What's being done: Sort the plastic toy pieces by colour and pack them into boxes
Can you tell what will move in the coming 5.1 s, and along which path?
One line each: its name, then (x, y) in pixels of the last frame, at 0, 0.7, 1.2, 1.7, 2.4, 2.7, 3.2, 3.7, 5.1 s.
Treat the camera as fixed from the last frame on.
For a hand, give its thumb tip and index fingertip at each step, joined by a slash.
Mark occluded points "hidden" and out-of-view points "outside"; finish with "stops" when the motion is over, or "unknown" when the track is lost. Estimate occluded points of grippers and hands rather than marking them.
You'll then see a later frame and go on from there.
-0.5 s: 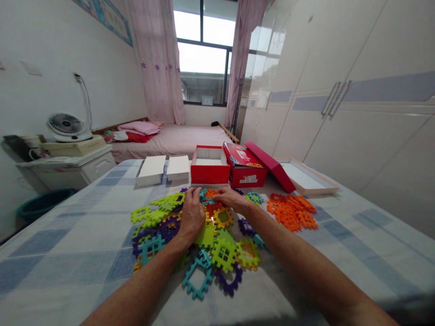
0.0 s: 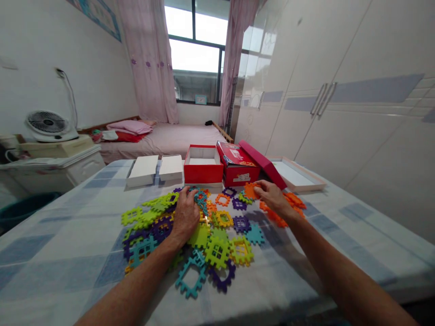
orange plastic frame pieces: (222, 199) (222, 199) (213, 198) (210, 201) (232, 183) (280, 193) hidden hidden hidden
orange toothed plastic piece: hidden hidden hidden hidden (206, 193) (206, 193) (206, 193) (203, 197) (285, 199)
left hand: (193, 204)/(199, 192) (203, 210)/(205, 205) (196, 206)/(201, 207) (195, 205)/(200, 205) (197, 206)/(201, 205) (197, 206)/(201, 204) (191, 195)/(194, 192) (181, 193)/(184, 186) (213, 199)/(215, 195)
right hand: (256, 188)/(252, 187) (231, 202)/(228, 197) (220, 200)/(219, 202) (212, 210)/(211, 200) (236, 183)/(237, 183) (282, 191)/(281, 192) (247, 195)/(243, 191) (204, 206)/(200, 191) (280, 199)/(280, 190)

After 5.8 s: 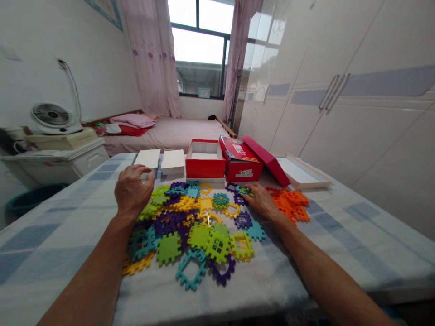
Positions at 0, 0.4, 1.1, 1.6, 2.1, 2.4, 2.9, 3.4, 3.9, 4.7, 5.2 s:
lime green window and solid tiles: (215, 242) (215, 242) (215, 242) (215, 242) (214, 230) (214, 231) (217, 230) (219, 228) (211, 230) (208, 218) (288, 190)
left hand: (150, 174)/(152, 171) (131, 186)/(130, 185) (147, 184)/(149, 189) (147, 185)/(150, 190) (148, 186)/(149, 188) stops
right hand: (244, 194)/(243, 188) (239, 200)/(235, 188) (238, 205)/(234, 195) (230, 217)/(224, 202) (227, 225)/(220, 212) (229, 226)/(221, 215) (228, 230)/(223, 221) (229, 233)/(226, 220) (218, 222)/(217, 218) (218, 212)/(220, 213) (298, 187)/(296, 189)

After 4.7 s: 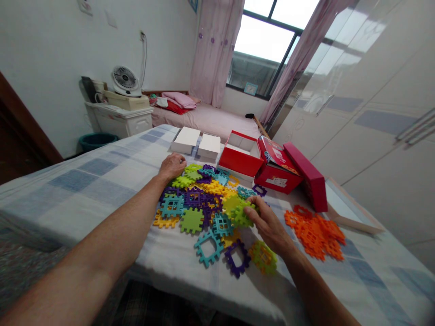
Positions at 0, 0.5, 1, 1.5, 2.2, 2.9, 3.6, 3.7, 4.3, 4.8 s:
lime green window and solid tiles: (238, 209) (334, 217) (382, 266) (384, 269) stops
pair of lime green tiles: (260, 208) (260, 208) (260, 208) (260, 208) (265, 207) (244, 202) (257, 195) (266, 197) (397, 261) (374, 248)
right hand: (247, 207)/(248, 209) (349, 219)/(342, 220) (394, 264)/(393, 271) (281, 210)/(279, 205) (263, 213)/(264, 198) (242, 213)/(241, 198) (260, 195)/(254, 195) (269, 195)/(264, 199) (404, 259)/(402, 264) (306, 262)/(300, 241)

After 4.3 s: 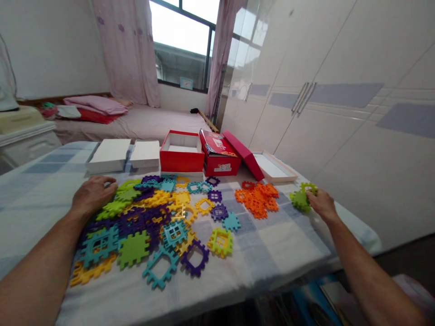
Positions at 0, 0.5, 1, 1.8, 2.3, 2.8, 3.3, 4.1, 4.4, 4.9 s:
pair of lime green tiles: (305, 193) (287, 193) (287, 193) (287, 193) hidden hidden hidden hidden hidden hidden
lime green square frame tile: (221, 241) (221, 241) (221, 235) (129, 245) (289, 190) hidden hidden hidden hidden hidden
solid lime green square tile: (134, 249) (134, 249) (134, 249) (130, 251) (290, 193) hidden hidden hidden hidden hidden
bunch of lime green tiles: (122, 197) (122, 197) (122, 197) (122, 197) (122, 197) (122, 197) (122, 197) (132, 189) (131, 188) (122, 192)
left hand: (116, 183)/(114, 183) (116, 184)/(115, 182) (115, 184)/(117, 182) (116, 183)/(118, 182) (117, 184)/(115, 183) (116, 184)/(117, 182) (114, 182)/(119, 180) (106, 178)/(114, 179) (108, 176)/(117, 179) (100, 167)/(115, 174)
right hand: (308, 190)/(308, 193) (252, 226)/(246, 212) (225, 243)/(217, 220) (138, 258)/(126, 233) (282, 195)/(288, 186) (289, 182)/(293, 181) (153, 201)/(148, 189) (149, 184)/(143, 178) (137, 189)/(139, 177) (127, 190)/(134, 188)

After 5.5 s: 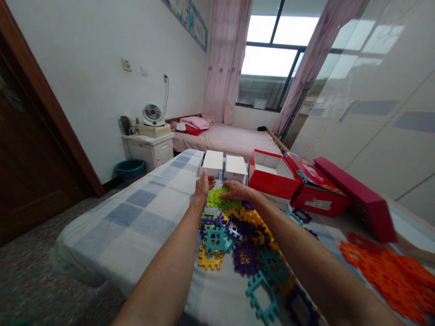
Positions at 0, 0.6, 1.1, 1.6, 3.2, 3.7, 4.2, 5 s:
bunch of lime green tiles: (219, 197) (218, 194) (216, 197) (217, 198) outside outside outside outside
right hand: (220, 198)/(221, 190) (218, 192)/(219, 188) (214, 203)/(216, 192) (216, 203)/(215, 194) outside outside unknown

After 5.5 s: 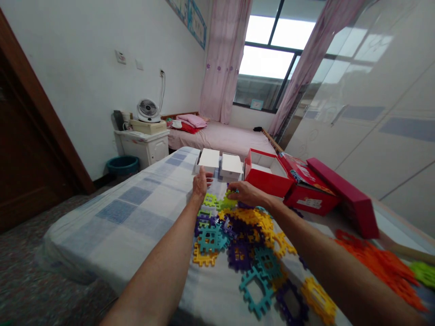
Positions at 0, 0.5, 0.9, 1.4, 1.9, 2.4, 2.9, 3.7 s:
small bunch of lime green tiles: (227, 202) (226, 203) (225, 203) (227, 201) (227, 204) (219, 198) (228, 194) (219, 203)
left hand: (202, 164)/(213, 177) (201, 164)/(213, 176) (201, 164)/(213, 176) (200, 165)/(213, 176) (200, 165)/(213, 176) (200, 164)/(212, 175) (209, 170)/(213, 179) (211, 175)/(215, 181)
right hand: (230, 197)/(229, 196) (230, 206)/(228, 200) (228, 208)/(226, 201) (230, 198)/(230, 196) (227, 204)/(230, 201) (218, 197)/(220, 195) (231, 190)/(229, 186) (220, 204)/(220, 199)

